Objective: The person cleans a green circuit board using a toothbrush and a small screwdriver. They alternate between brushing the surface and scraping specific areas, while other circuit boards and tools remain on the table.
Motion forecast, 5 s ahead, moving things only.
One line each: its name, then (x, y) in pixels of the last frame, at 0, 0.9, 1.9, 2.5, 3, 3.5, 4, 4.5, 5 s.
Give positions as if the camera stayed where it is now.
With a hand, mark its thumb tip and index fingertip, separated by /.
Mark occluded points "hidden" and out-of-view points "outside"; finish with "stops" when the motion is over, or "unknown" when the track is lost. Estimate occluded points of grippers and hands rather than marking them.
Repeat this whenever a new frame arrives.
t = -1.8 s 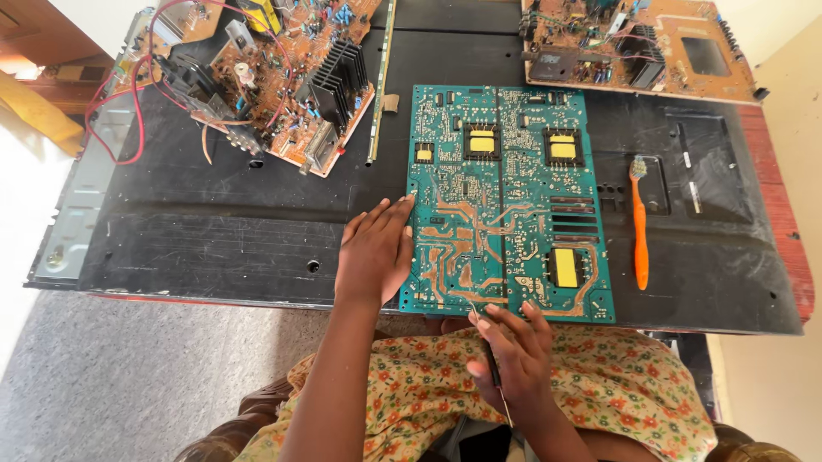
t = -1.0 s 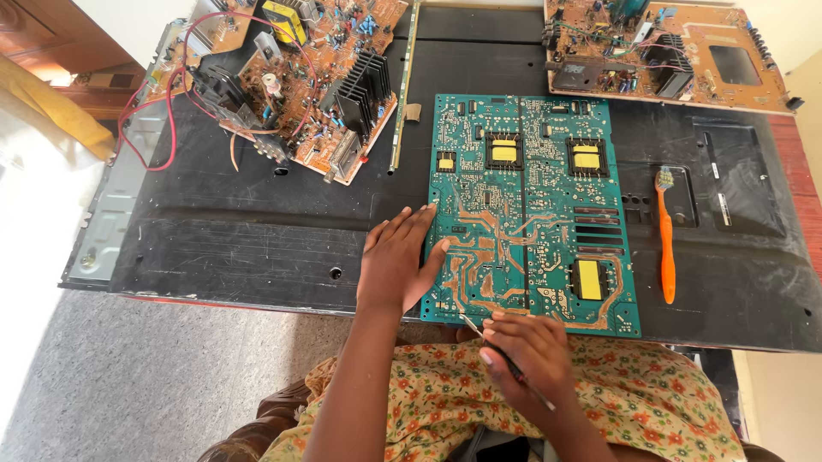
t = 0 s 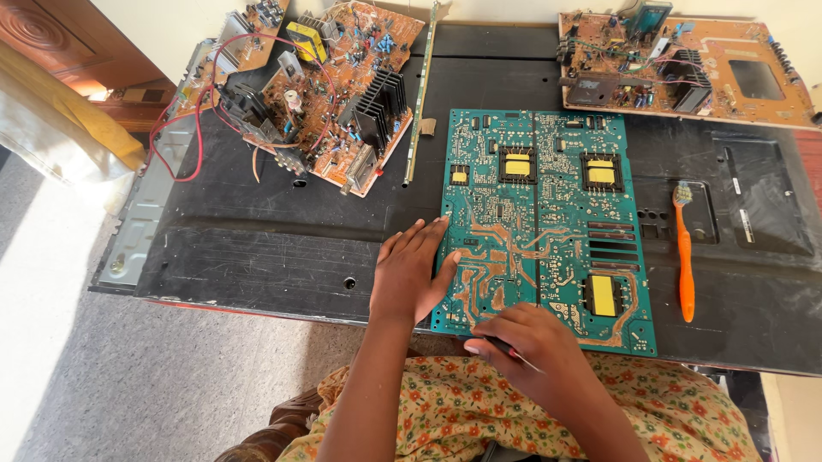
small red and black screwdriver: (506, 349) (483, 323) (526, 341) (531, 343) (552, 348) (553, 353) (556, 346) (539, 340) (529, 341)
right hand: (471, 351)/(480, 338) (454, 331)/(461, 325) (486, 344)/(485, 328) (493, 343)/(497, 329) (510, 343)/(517, 331) (516, 348)/(519, 338) (513, 345)/(518, 332) (500, 343)/(506, 330) (492, 345)/(496, 333)

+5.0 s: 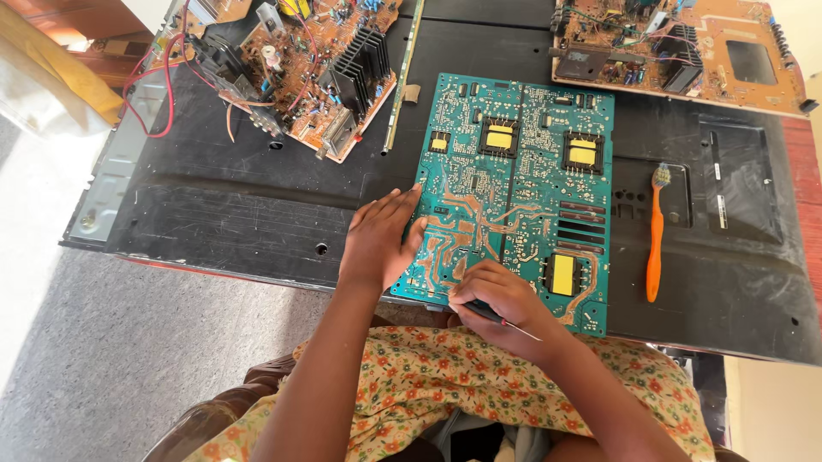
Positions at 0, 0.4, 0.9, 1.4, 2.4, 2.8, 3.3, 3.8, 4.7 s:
small red and black screwdriver: (487, 312) (437, 306) (444, 308) (613, 305) (485, 386) (538, 404) (475, 394) (637, 374) (651, 312)
orange toothbrush: (656, 234) (656, 234) (656, 234) (656, 234) (444, 327) (499, 351) (447, 343) (608, 295) (666, 221)
right hand: (451, 314)/(455, 302) (414, 303)/(412, 297) (407, 305)/(410, 294) (586, 250)/(581, 253) (477, 388)/(472, 355) (488, 364)/(491, 332) (521, 341)/(528, 316) (626, 321)/(636, 309) (674, 269)/(655, 241)

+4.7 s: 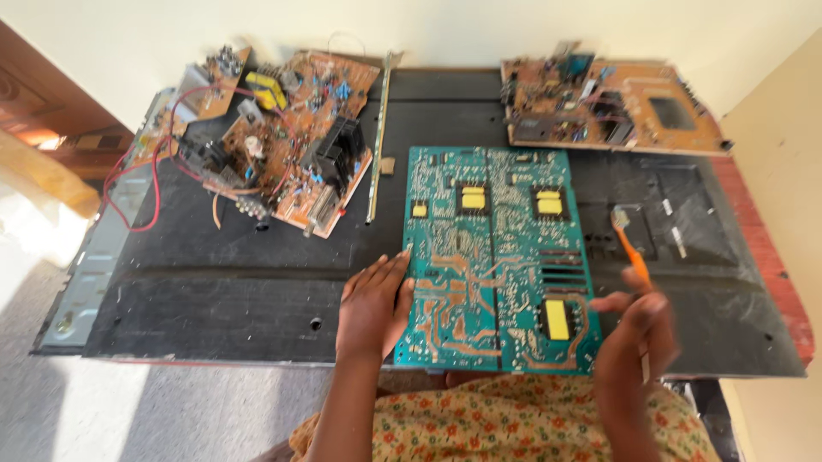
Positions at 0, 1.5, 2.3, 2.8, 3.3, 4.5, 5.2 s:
small red and black screwdriver: (642, 346) (574, 317) (585, 330) (574, 318) (565, 320) stops
right hand: (653, 304)/(629, 279) (553, 297)/(551, 286) (568, 302)/(555, 289) (551, 292)/(564, 282) (542, 299)/(548, 293) (543, 300)/(550, 297) (543, 306)/(549, 304)

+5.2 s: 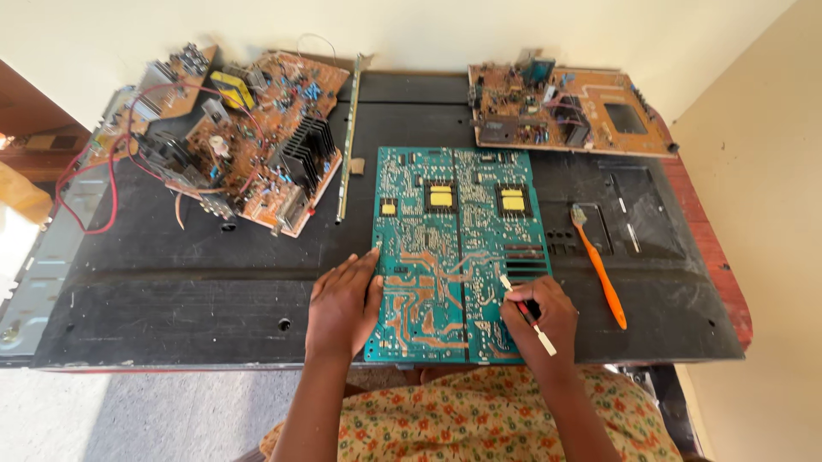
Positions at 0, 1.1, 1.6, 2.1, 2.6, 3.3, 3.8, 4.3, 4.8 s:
small red and black screwdriver: (527, 313) (524, 302) (535, 277) (528, 241) (519, 247) (500, 248) (499, 240) (514, 243) (504, 231)
right hand: (509, 304)/(514, 302) (507, 293)/(511, 291) (512, 279)/(515, 275) (509, 262)/(511, 254) (504, 267)/(506, 260) (511, 267)/(508, 252) (511, 264)/(512, 251) (512, 253)/(505, 236) (499, 254)/(501, 236)

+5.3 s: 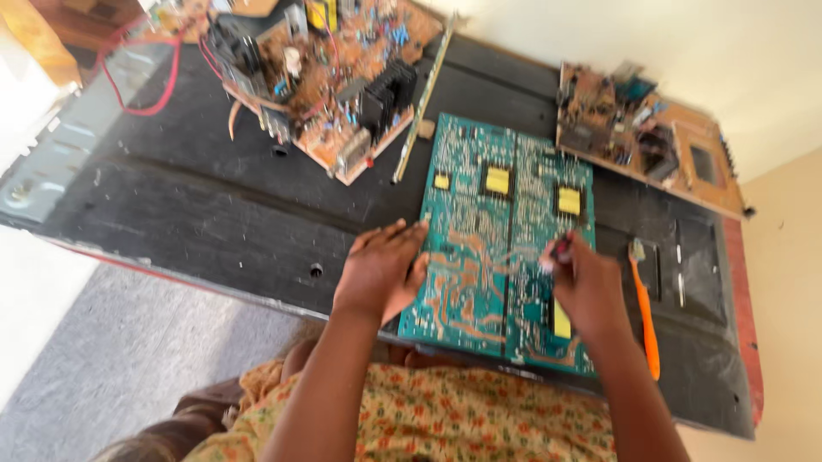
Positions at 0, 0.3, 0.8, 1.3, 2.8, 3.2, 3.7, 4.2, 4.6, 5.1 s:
small red and black screwdriver: (561, 249) (565, 246) (559, 265) (569, 245) (555, 264) (560, 260) (583, 275) (600, 297) (597, 296) (591, 304)
green circuit board: (510, 240) (510, 238) (507, 259) (513, 240) stops
right hand: (557, 259)/(563, 235) (560, 269)/(564, 253) (560, 280)/(560, 254) (564, 272)/(563, 252) (563, 280)/(565, 270) (563, 283)/(557, 263) (558, 273)/(562, 265) (562, 285)/(571, 282) stops

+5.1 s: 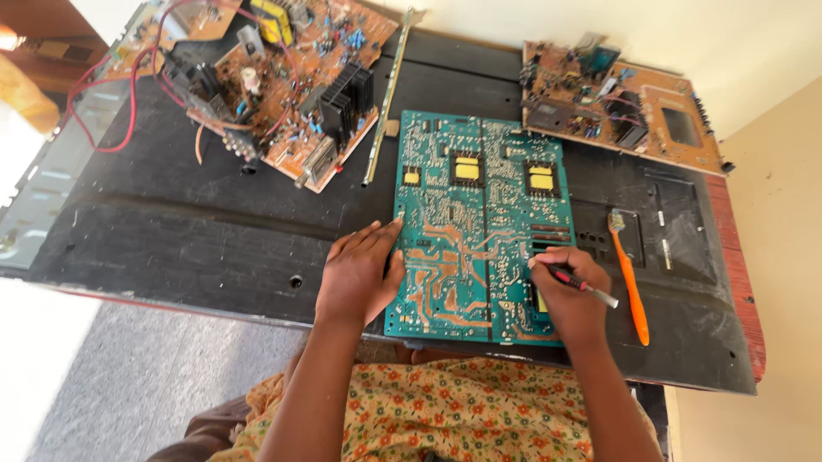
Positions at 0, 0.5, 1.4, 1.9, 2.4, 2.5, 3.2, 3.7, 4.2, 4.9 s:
small red and black screwdriver: (569, 278) (569, 280) (622, 301) (610, 274) (605, 323) (624, 342) (637, 293) (632, 273) (632, 284) (574, 307)
orange toothbrush: (629, 278) (629, 278) (582, 266) (566, 257) (559, 314) (565, 346) (576, 273) (583, 251) (585, 259) (526, 286)
right hand: (536, 264)/(544, 258) (533, 266)/(537, 263) (604, 289)/(600, 275) (587, 260)/(587, 269) (586, 319)/(589, 335) (600, 337)/(604, 354) (605, 286)/(602, 298) (599, 282)/(589, 282) (602, 292)/(591, 289) (573, 300)/(570, 297)

